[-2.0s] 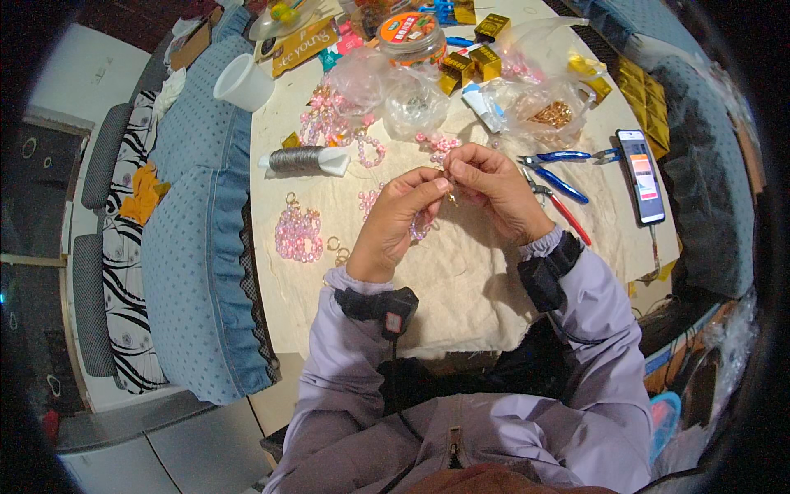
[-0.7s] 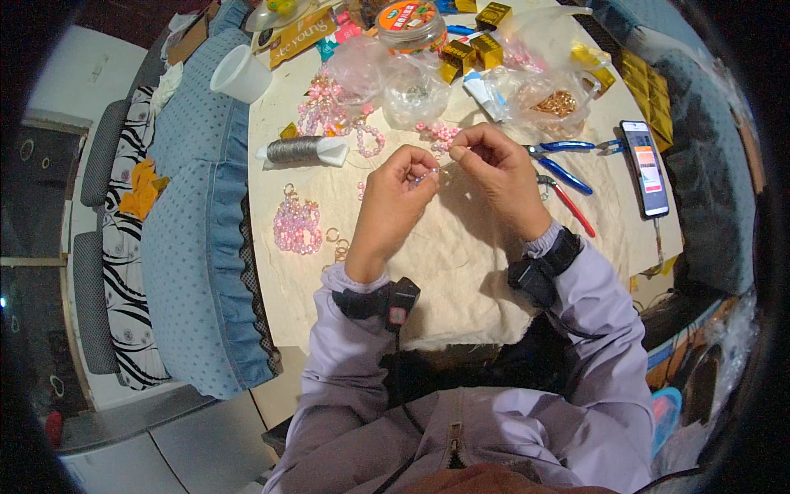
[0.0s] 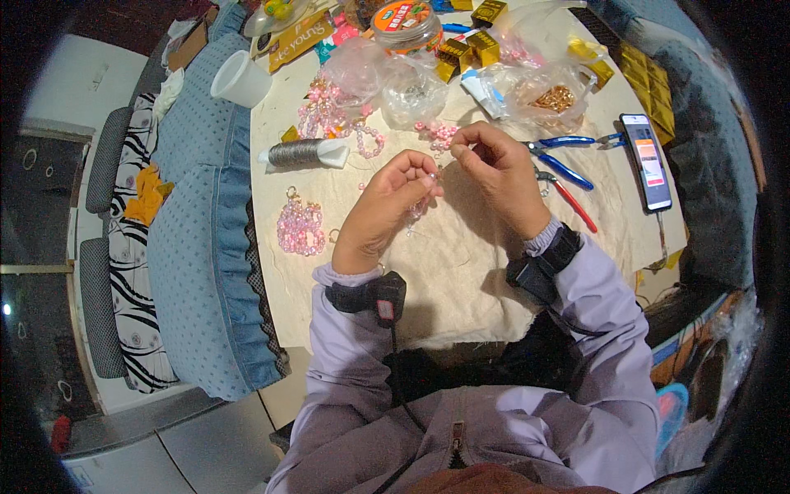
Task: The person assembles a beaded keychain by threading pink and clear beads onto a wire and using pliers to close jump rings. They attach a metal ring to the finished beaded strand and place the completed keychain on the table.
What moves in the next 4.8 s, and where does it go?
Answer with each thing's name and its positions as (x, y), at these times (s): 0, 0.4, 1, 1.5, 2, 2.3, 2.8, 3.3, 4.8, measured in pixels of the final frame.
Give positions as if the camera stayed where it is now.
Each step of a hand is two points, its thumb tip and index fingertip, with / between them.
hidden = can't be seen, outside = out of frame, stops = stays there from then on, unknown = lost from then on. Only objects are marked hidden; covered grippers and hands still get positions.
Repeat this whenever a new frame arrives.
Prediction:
pink beaded loop with gold ring: (420, 204) (416, 207) (420, 209) (421, 208) (423, 210) (423, 210) (424, 209) (421, 181) (432, 202)
right hand: (458, 152)/(457, 145) (455, 172)/(452, 155) (452, 176)/(452, 162) (450, 180)/(454, 164) (447, 182)/(458, 167) (447, 184)/(457, 168) (447, 180)/(457, 170) (448, 175)/(455, 170) (457, 147)/(455, 149)

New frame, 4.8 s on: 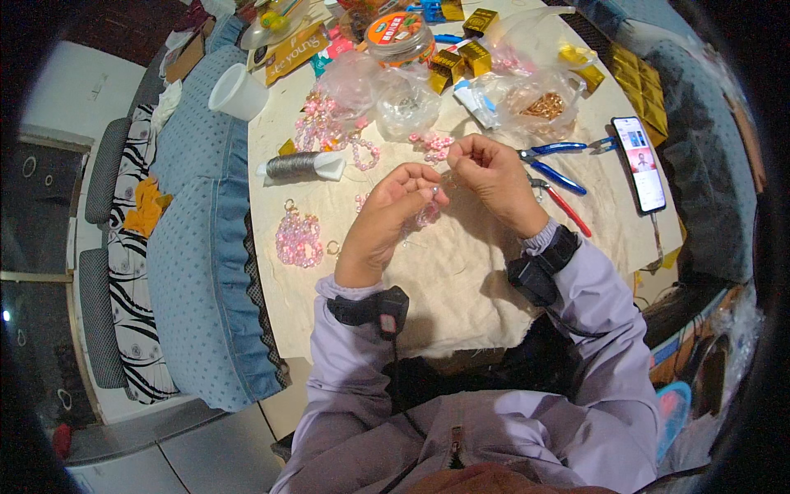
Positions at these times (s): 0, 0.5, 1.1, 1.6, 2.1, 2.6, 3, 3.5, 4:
pink beaded loop with gold ring: (427, 212) (421, 216) (414, 219) stops
right hand: (450, 158)/(449, 160) (455, 155)/(454, 157) (450, 176)/(454, 177) (447, 179)/(451, 179) (454, 163)/(458, 163) (453, 173)/(455, 171) (451, 182)/(453, 178) stops

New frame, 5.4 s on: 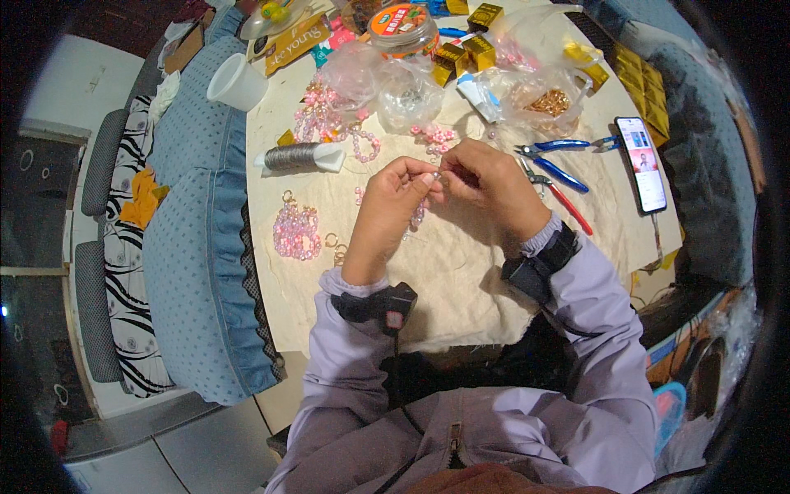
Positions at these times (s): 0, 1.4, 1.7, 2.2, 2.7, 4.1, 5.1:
pink beaded loop with gold ring: (420, 211) (424, 209) (424, 205) (433, 204) (432, 205) (423, 204) (417, 179)
right hand: (448, 176)/(451, 167) (454, 171)/(449, 160) (451, 165)/(449, 149) (457, 165)/(463, 154) (453, 170)/(459, 160) (443, 172)/(444, 170) (440, 176)/(444, 157)

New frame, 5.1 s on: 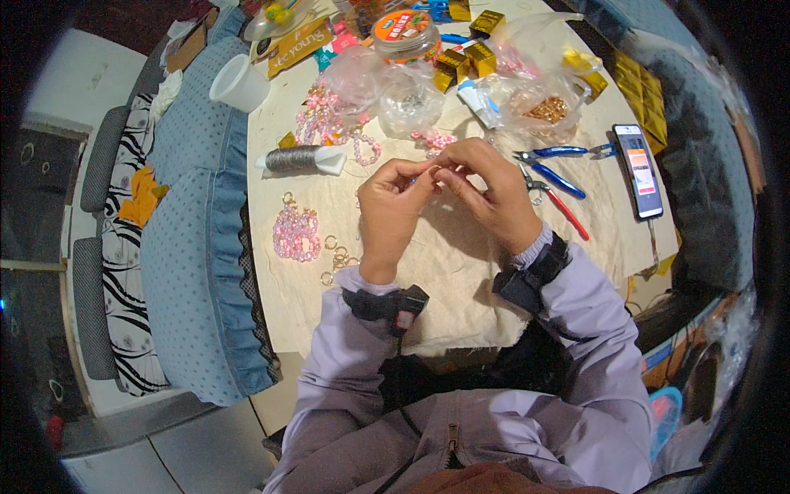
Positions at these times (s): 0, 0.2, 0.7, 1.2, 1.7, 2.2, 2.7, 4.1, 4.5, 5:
pink beaded loop with gold ring: (417, 183) (415, 188) (416, 189) (429, 207) (411, 202) (414, 187) (413, 180) (406, 189) stops
red-handled pliers: (549, 198) (549, 198) (549, 198) (549, 198) (549, 198) (536, 204) (550, 197) (432, 206) (429, 202) (427, 194)
left hand: (431, 173)/(429, 166) (430, 179)/(427, 171) (428, 178)/(430, 174) (424, 172)/(428, 162) (417, 161)/(412, 151) (413, 153)/(407, 143) (399, 156)/(400, 146) (407, 171)/(412, 145) (407, 169)/(415, 139) (386, 149)/(401, 129)
right hand: (439, 181)/(444, 162) (435, 186)/(441, 166) (442, 184)/(449, 173) (440, 186)/(444, 168) (469, 162)/(472, 149) (536, 241)/(565, 200) (568, 214)/(553, 193) (471, 187)/(442, 206) (469, 182)/(432, 213) (463, 178)/(432, 206)

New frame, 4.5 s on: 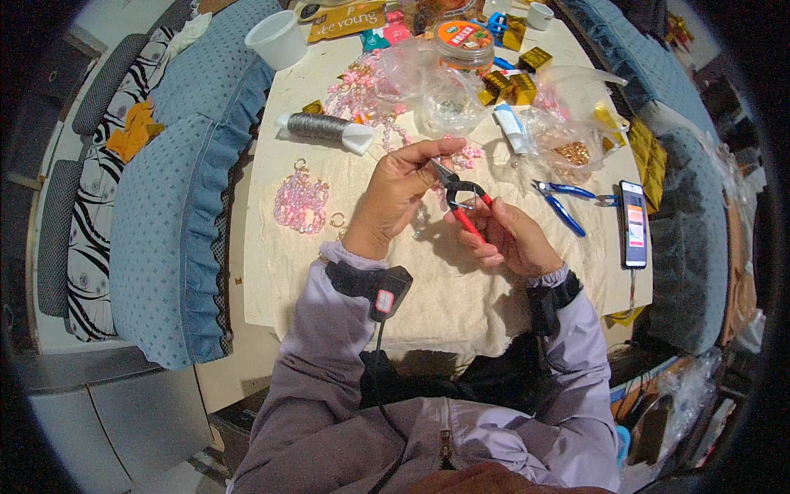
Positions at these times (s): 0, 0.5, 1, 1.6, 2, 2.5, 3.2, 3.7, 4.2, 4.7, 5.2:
pink beaded loop with gold ring: (437, 188) (434, 183) (435, 185) (413, 171) (414, 187) (409, 189) (418, 197) (434, 206) (436, 209) (434, 205) (430, 188)
red-handled pliers: (465, 203) (461, 195) (462, 194) (458, 201) (463, 193) (462, 194) (486, 213) (481, 218) (481, 220) (490, 209) (495, 188)
left hand: (445, 166)/(456, 142) (428, 142)/(443, 129) (430, 151)/(428, 129) (413, 140)/(414, 127) (412, 139)/(421, 144) (411, 145)/(425, 148) (431, 196)/(430, 190) (425, 211)/(420, 204) (421, 217)/(422, 210) (424, 207)/(422, 202) (417, 170)/(420, 179)
right hand: (498, 195)/(450, 215) (490, 190)/(448, 209) (488, 193)/(454, 211) (485, 197)/(446, 222) (496, 189)/(453, 216) (496, 190)/(454, 214) (494, 223)/(482, 220) (489, 238)/(485, 215) (489, 247)/(487, 219) (497, 230)/(495, 204) (502, 207)/(509, 171)

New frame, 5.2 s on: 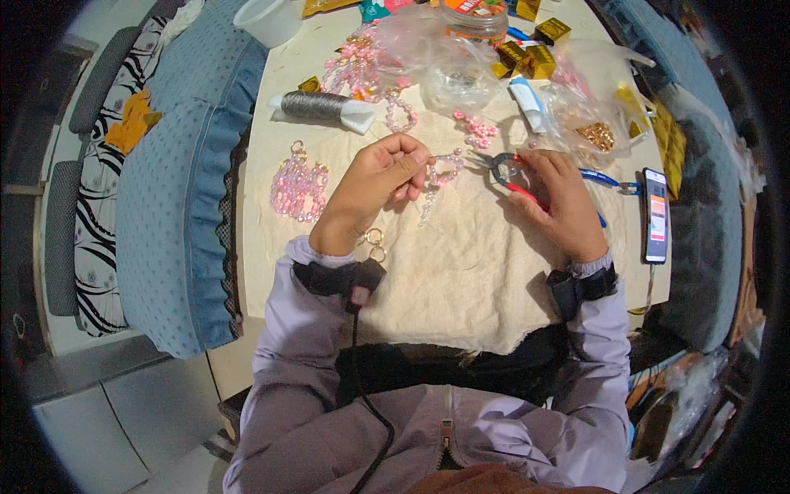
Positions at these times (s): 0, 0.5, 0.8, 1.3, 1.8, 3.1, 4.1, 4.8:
pink beaded loop with gold ring: (439, 170) (441, 192) (444, 178) (458, 181) (455, 189) (444, 197) (443, 214) (432, 175)
red-handled pliers: (512, 175) (547, 174) (547, 174) (547, 174) (547, 174) (547, 174) (547, 174) (512, 177)
left hand: (424, 151)/(427, 160) (434, 159)/(444, 171) (439, 157)/(446, 161) (452, 160)/(447, 122) (462, 170)/(465, 152) (447, 161)/(451, 157) (460, 178)/(464, 183) (424, 141)/(433, 139)
right hand: (519, 192)/(527, 153) (462, 195)/(462, 161) (454, 189)/(459, 171) (469, 170)/(465, 167) (470, 169)/(471, 166) (465, 172)/(470, 162) (477, 164)/(475, 163) (509, 204)/(527, 167)

